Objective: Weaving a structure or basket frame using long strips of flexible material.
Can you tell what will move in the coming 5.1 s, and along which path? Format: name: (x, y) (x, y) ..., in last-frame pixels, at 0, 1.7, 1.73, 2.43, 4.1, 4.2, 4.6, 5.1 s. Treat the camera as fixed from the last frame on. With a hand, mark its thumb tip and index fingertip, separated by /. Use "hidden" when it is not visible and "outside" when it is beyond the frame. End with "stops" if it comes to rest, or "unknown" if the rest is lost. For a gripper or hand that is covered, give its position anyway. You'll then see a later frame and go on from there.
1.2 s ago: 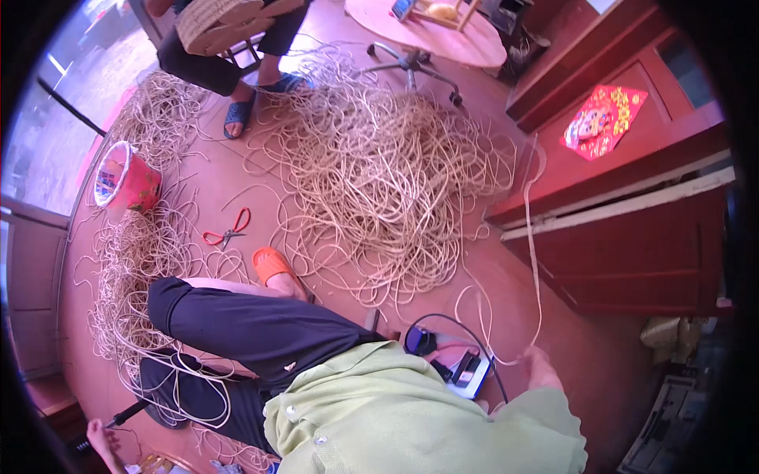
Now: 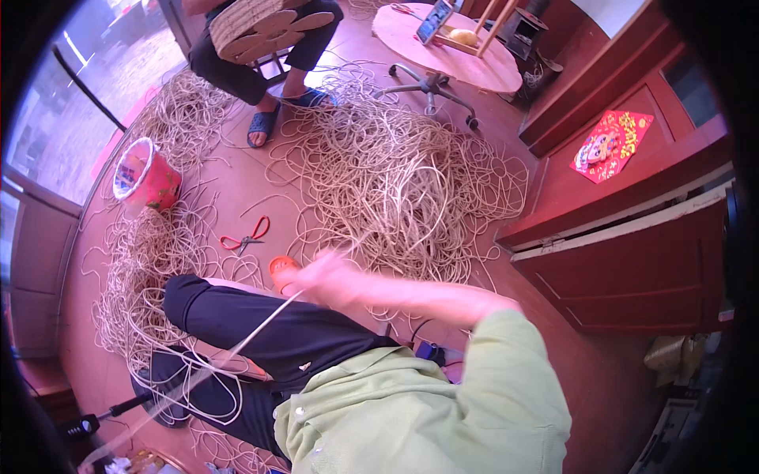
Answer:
long beige paper cord: (255, 332) (129, 423) (132, 424) (210, 445) (269, 449) (269, 449) (286, 434) outside
right hand: (298, 287)/(277, 275) (136, 375)/(120, 373) (150, 342)/(133, 337) (289, 395)/(294, 396) unknown

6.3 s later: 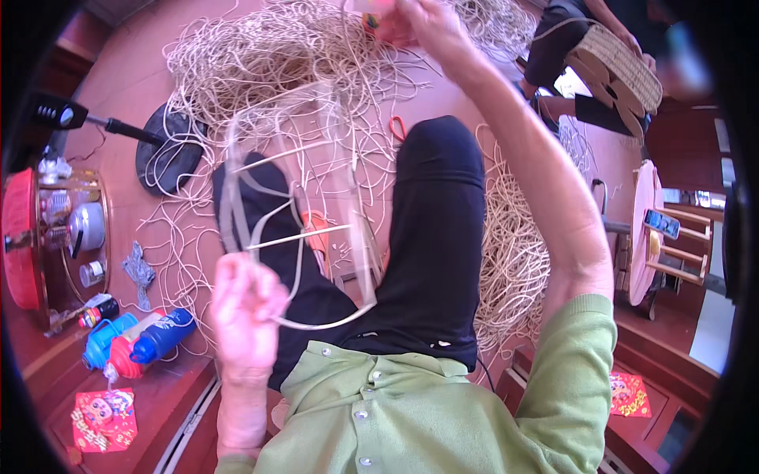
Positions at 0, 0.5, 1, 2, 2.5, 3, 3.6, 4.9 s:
white wire basket frame with flower pattern: (296, 207) (209, 236) (240, 226) (254, 231) (254, 236) (246, 248) (279, 269) (337, 191)
short beige paper cord: hidden hidden hidden (374, 189) (389, 115) (441, 35) hidden (432, 283)
left hand: (236, 266)/(246, 265) (156, 323)/(166, 316) (185, 344)/(183, 323) (201, 343)/(204, 326) (198, 334)/(202, 316) (199, 332)/(207, 325) (271, 340)/(272, 333) (295, 191)/(307, 189)
right hand: outside/(386, 11) outside (413, 43)/(418, 47) (384, 177)/(384, 175) (415, 93)/(417, 104) (505, 35)/(501, 38) outside (428, 302)/(410, 313)

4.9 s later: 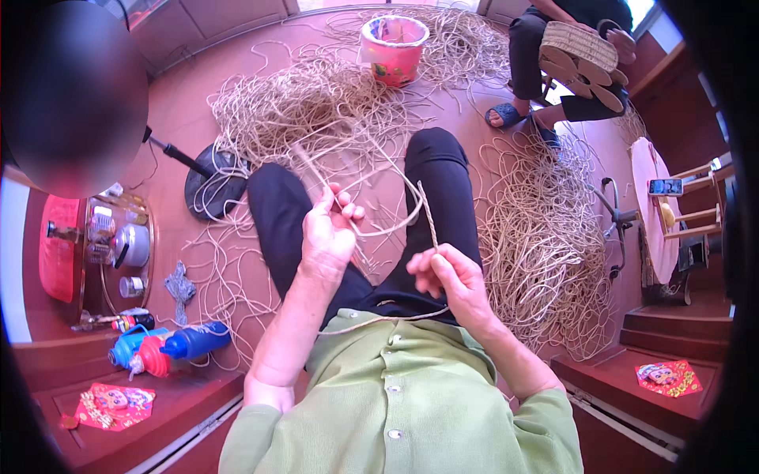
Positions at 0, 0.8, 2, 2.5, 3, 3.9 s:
short beige paper cord: (433, 237) (403, 230) (423, 270) (421, 282) (416, 294) (348, 258)
left hand: (325, 186)/(334, 184) (347, 233)/(355, 211) (352, 169)/(360, 161) (371, 184)/(378, 178) (376, 184)/(383, 177) (383, 195)/(395, 183)
right hand: (432, 255)/(419, 267) (414, 181)/(403, 193) (410, 203)/(405, 175) (414, 218)/(410, 192) (406, 237)/(407, 223) (360, 304)/(361, 284)

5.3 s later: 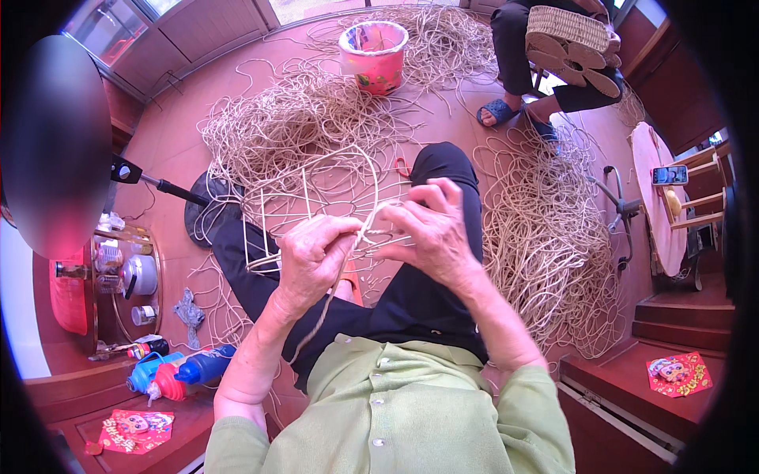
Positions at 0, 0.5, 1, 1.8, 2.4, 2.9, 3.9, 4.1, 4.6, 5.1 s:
short beige paper cord: (350, 255) (438, 336) (398, 290) (368, 164) (374, 145) (438, 248) (395, 141) (388, 173) (478, 237) (427, 254)
left hand: (353, 236)/(359, 225) (356, 240)/(359, 229) (350, 230)/(354, 220) (364, 242)/(367, 229) (369, 235)/(370, 224) (362, 224)/(361, 216) (378, 235)/(379, 224) (379, 245)/(380, 229) (388, 245)/(374, 234) (379, 233)/(373, 229)
right hand: (378, 254)/(391, 215) (543, 290)/(552, 261) (404, 317)/(402, 320) (367, 140)/(376, 138) (404, 152)/(407, 140) (456, 273)/(472, 268) (399, 203)/(394, 199) (390, 231)/(379, 222) (540, 243)/(547, 244) (442, 285)/(457, 279)

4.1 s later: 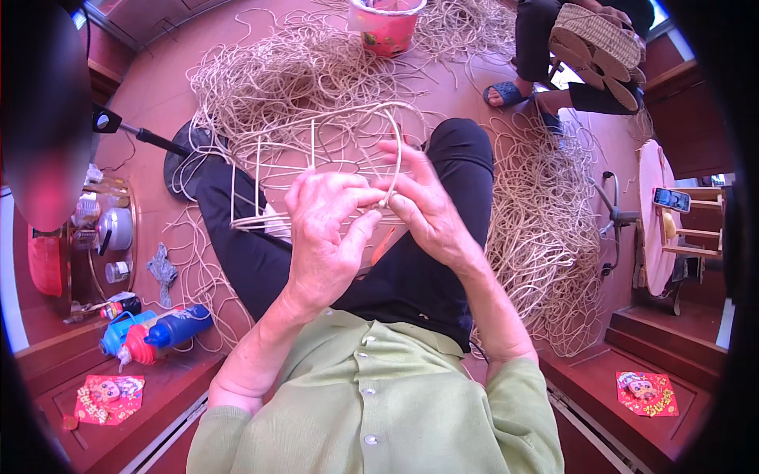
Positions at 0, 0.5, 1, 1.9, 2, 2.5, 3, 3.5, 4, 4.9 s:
short beige paper cord: (395, 136) (477, 220) (426, 233) (379, 131) (373, 127) (416, 186) (354, 152) (363, 141) (387, 115) (401, 164)
left hand: (374, 216)/(378, 199) (384, 217)/(371, 203) (375, 202)/(369, 197) (382, 212)/(383, 204) (385, 215)/(385, 207) (379, 210)/(378, 203) (383, 212)/(379, 202) (381, 200)/(380, 185) (384, 213)/(382, 195) (380, 220)/(377, 209)
right hand: (388, 201)/(375, 189) (535, 236)/(541, 238) (436, 267)/(453, 263) (395, 225)/(393, 205) (402, 230)/(401, 210) (434, 213)/(440, 201) (327, 122)/(341, 102) (340, 108)/(357, 89) (393, 210)/(401, 199) (414, 222)/(417, 216)

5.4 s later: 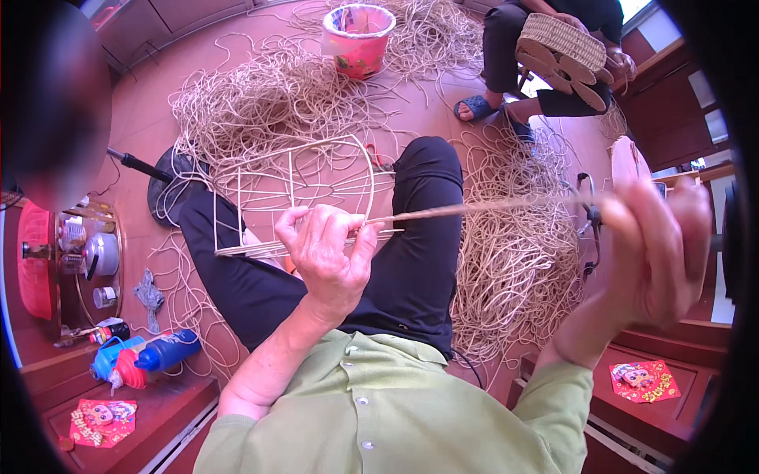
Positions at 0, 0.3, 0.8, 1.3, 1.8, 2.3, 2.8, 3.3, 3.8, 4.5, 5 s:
white wire basket frame with flower pattern: (299, 199) (278, 191) (275, 190) (301, 216) (276, 214) (270, 203) (264, 207) (262, 227) (248, 224) (277, 208) (272, 214)
short beige paper cord: (498, 205) (419, 93) (334, 199) (344, 274) (394, 269) (367, 261) (369, 268) (367, 263) (343, 246) (347, 207) (436, 240)
thin beige paper cord: hidden hidden hidden hidden hidden (416, 140) (385, 131) (524, 156) (566, 289) hidden hidden
left hand: (371, 224)/(362, 223) (314, 200)/(303, 205) (291, 245)/(284, 234) (307, 282)/(302, 271) (301, 287)/(298, 273) (251, 264)/(252, 264) (269, 277)/(265, 278) (268, 306)/(267, 302) (245, 293)/(246, 291) (279, 281)/(280, 275) (263, 287)/(262, 286)
right hand: (587, 192)/(616, 164) (390, 207)/(400, 184) (305, 236)/(289, 206) (328, 316)/(327, 331) (404, 356)/(393, 349) (427, 217)/(434, 229) (408, 146)/(404, 146) (621, 184)/(624, 178) (648, 226)/(651, 218) (353, 226)/(335, 213) (559, 200)/(560, 203)

